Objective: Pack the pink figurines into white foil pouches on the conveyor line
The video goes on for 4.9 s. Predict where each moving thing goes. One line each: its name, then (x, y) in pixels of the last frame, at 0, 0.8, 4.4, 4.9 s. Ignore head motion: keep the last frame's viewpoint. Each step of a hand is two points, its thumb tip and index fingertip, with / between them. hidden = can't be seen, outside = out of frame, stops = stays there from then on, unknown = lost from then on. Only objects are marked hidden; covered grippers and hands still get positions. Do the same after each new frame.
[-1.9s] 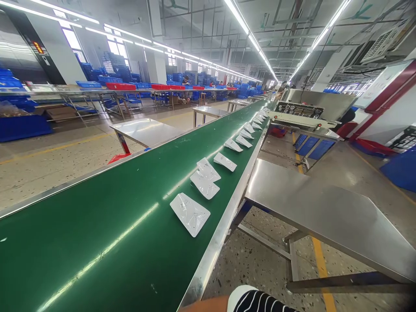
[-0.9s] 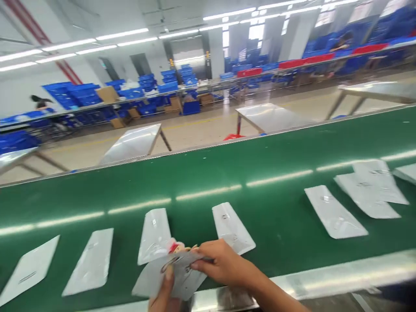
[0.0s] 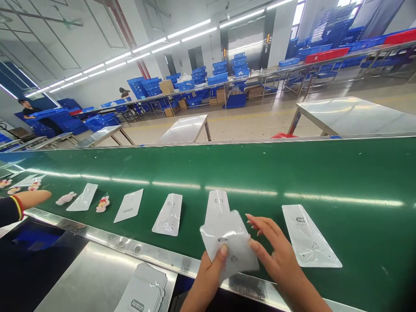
white foil pouch: (229, 244) (188, 253) (98, 194) (98, 194)
white foil pouch: (129, 205) (129, 205) (154, 200) (155, 201)
left hand: (223, 245)/(224, 236) (205, 250)/(211, 256) (141, 212)/(142, 199) (138, 217)/(142, 208)
right hand: (250, 245)/(244, 224) (224, 215)/(226, 222) unknown

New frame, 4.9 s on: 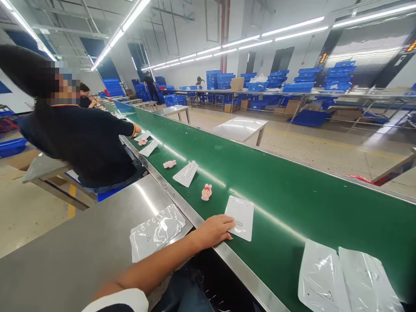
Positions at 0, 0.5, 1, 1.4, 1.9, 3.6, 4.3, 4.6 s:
white foil pouch: (239, 217) (254, 222) (243, 254) (222, 229) (231, 226) (283, 227) stops
pink figurine: (207, 192) (207, 192) (207, 192) (228, 200) (240, 192) hidden hidden hidden
white foil pouch: hidden hidden hidden hidden hidden (164, 227) (165, 213) (167, 216)
left hand: (233, 238)/(239, 228) (248, 236)/(247, 239) (237, 244)/(251, 227) (221, 221)/(228, 223) (235, 233)/(233, 231) (166, 203)/(168, 204) (160, 194)/(162, 191) (165, 195)/(165, 187)

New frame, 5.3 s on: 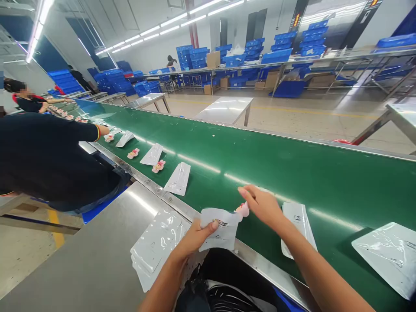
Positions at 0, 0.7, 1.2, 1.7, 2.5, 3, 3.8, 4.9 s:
white foil pouch: (219, 229) (232, 239) (227, 234) (241, 231) (271, 224) stops
pink figurine: (243, 210) (239, 220) hidden hidden hidden hidden hidden hidden
white foil pouch: hidden hidden hidden (162, 238) (154, 226) (179, 255) (205, 226) (221, 251)
pink figurine: (159, 166) (159, 166) (159, 166) (159, 166) (159, 166) (159, 166) (211, 197) (223, 225)
left hand: (218, 223)/(223, 223) (233, 240)/(233, 234) (234, 247)/(233, 240) (159, 220)/(155, 222) (151, 215)/(148, 216) (186, 235)/(181, 215) (206, 226)/(209, 226) (224, 255)/(222, 243)
right hand: (240, 194)/(240, 197) (246, 214)/(242, 219) (228, 243)/(227, 247) unknown

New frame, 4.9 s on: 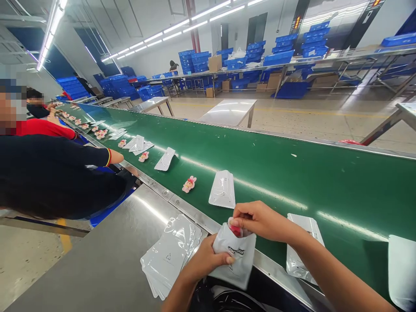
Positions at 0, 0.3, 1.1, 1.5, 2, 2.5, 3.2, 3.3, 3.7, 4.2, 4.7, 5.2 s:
white foil pouch: (234, 256) (229, 240) (269, 236) (299, 233) (299, 233) (299, 233) (299, 233) hidden hidden hidden hidden hidden
white foil pouch: hidden hidden (177, 242) (171, 236) (189, 254) (218, 247) (233, 256) (230, 251) (234, 250) (269, 212) (279, 223) (279, 223)
pink figurine: (189, 184) (189, 184) (189, 184) (189, 184) (189, 184) (231, 212) hidden hidden hidden hidden hidden hidden
white foil pouch: hidden hidden hidden hidden hidden hidden hidden hidden hidden (181, 239) (170, 231) (182, 238)
left hand: (236, 260)/(233, 247) (243, 251)/(241, 239) (173, 229)/(168, 232) (163, 227)/(164, 220) (191, 247)/(188, 229) (222, 241)/(223, 242) (237, 254)/(236, 244) (238, 251)/(235, 238) (246, 262)/(244, 260) (177, 226)/(170, 217) (166, 221)/(167, 215) (184, 229)/(189, 221)
right hand: (232, 222)/(236, 229) (236, 244)/(232, 240) unknown

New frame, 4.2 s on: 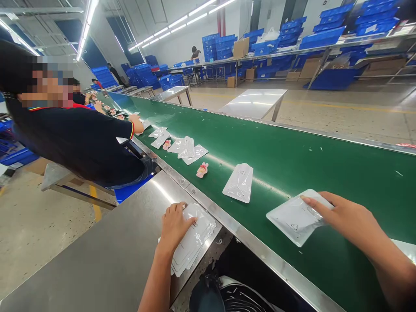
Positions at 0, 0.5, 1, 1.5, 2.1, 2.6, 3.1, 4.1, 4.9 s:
white foil pouch: (299, 217) (332, 235) (332, 235) (332, 235) (332, 235) (332, 235) (332, 235) hidden hidden
white foil pouch: (195, 227) (187, 218) (200, 227) (209, 222) (230, 224) (282, 203) (343, 217) stops
pink figurine: (202, 170) (202, 170) (202, 170) (214, 183) hidden hidden hidden hidden hidden
white foil pouch: (195, 154) (195, 154) (195, 154) (195, 154) (195, 154) (237, 172) (250, 176) (219, 212) (213, 209)
pink figurine: (167, 144) (167, 144) (167, 144) (167, 144) (167, 144) (167, 144) (167, 144) (167, 144) (213, 180)
left hand: (192, 215)/(186, 205) (183, 208)/(183, 202) (201, 219)/(205, 212) (215, 220)/(214, 218) (237, 224)/(236, 210) (232, 186)/(228, 181) (236, 194)/(238, 195) (209, 209)/(209, 198) (221, 214)/(218, 213)
right hand: (307, 199)/(314, 203) (238, 207)/(234, 196) (205, 208)/(206, 212) (219, 174)/(221, 180) (234, 220)/(227, 222) (279, 188)/(286, 204) (269, 188)/(267, 179) (217, 196)/(231, 204) (220, 170)/(223, 177)

